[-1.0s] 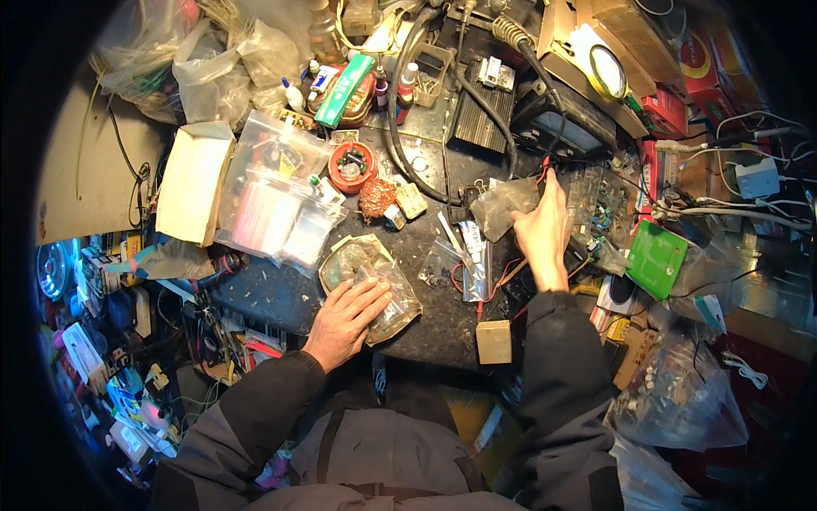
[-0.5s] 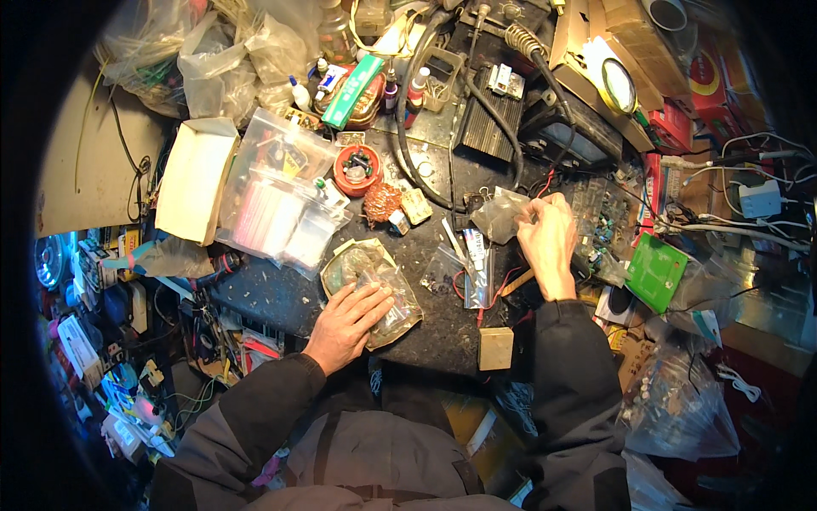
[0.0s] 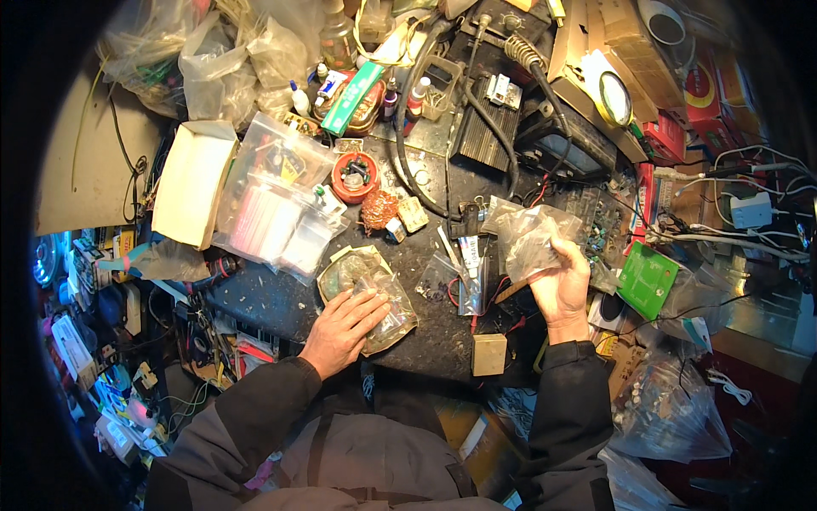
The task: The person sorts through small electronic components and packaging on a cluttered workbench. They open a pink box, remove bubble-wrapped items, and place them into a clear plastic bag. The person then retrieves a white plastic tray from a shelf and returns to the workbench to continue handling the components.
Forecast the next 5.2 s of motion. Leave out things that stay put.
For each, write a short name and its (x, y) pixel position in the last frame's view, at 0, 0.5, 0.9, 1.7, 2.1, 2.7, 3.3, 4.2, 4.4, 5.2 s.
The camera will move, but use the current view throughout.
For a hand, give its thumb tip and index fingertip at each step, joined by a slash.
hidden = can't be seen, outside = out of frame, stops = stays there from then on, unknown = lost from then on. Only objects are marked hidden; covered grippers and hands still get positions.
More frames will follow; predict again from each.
small clear plastic bag of parts: (529, 238) (504, 235) (496, 221) (506, 225) stops
small tan box: (489, 355) (489, 355) (489, 355) (489, 355) (493, 351) (474, 351) (471, 344) (474, 350) stops
left hand: (362, 335)/(389, 305) (364, 335)/(390, 306) (369, 332)/(392, 301) (391, 312)/(402, 281) (388, 311)/(401, 281) (388, 310)/(400, 281) (370, 314)/(375, 281) (367, 311)/(374, 280) (366, 315)/(371, 283) (352, 317)/(349, 286)
right hand: (557, 238)/(535, 215) (524, 226)/(511, 219) (501, 250)/(506, 228) (420, 338)/(421, 320) (483, 358)/(511, 330) (471, 360)/(491, 325) (464, 358)/(483, 324) (384, 324)/(377, 298) stops

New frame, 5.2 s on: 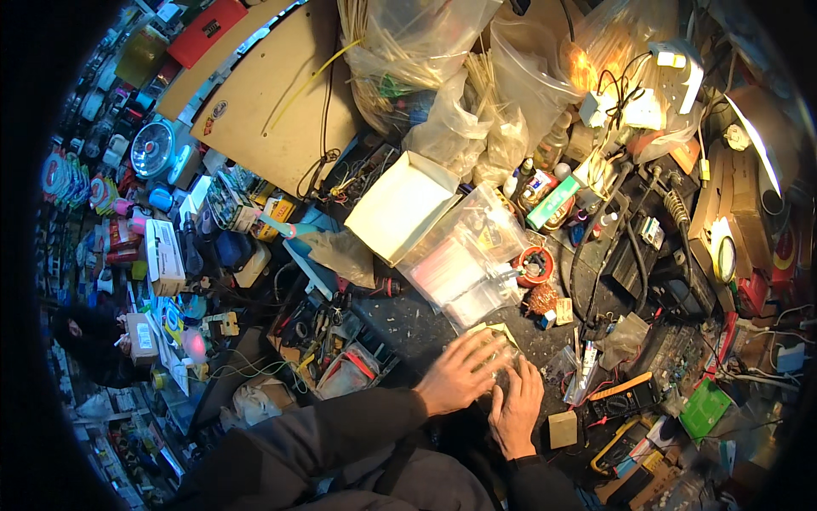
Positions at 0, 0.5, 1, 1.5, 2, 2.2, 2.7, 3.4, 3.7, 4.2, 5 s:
worn cardboard box of bagged components: (493, 360) (493, 370) (516, 366) (511, 372) hidden hidden hidden (475, 387) (478, 390) (469, 375) (469, 375)
cream cardboard box lid: (401, 206) (408, 215) (471, 365) (501, 376) (502, 377) (499, 377) (497, 374) (499, 369) (499, 368) (498, 368) (494, 359)
cloudy plastic bag of brownish parts: (343, 255) (343, 255) (343, 255) (343, 255) (343, 255) (343, 255) (343, 255) (343, 255) (343, 255) (343, 255) (337, 275)
left hand: (487, 373)/(499, 348) (387, 252)/(382, 253) (429, 387)/(438, 383) (483, 344)/(482, 324) (497, 341)/(498, 321) (490, 344)/(485, 323) (482, 343)/(481, 323) (477, 346)/(471, 324) (474, 349)/(471, 336) (435, 333)/(419, 319) (320, 276)/(326, 263)
right hand: (500, 388)/(511, 367) (516, 399)/(523, 373) (490, 400)/(509, 366) (527, 392)/(542, 376) (525, 397)/(535, 383) (520, 399)/(531, 384) (519, 393)/(530, 383) (529, 386)/(542, 366) (521, 372)/(527, 346) (520, 374)/(531, 348) (482, 391)/(509, 346)

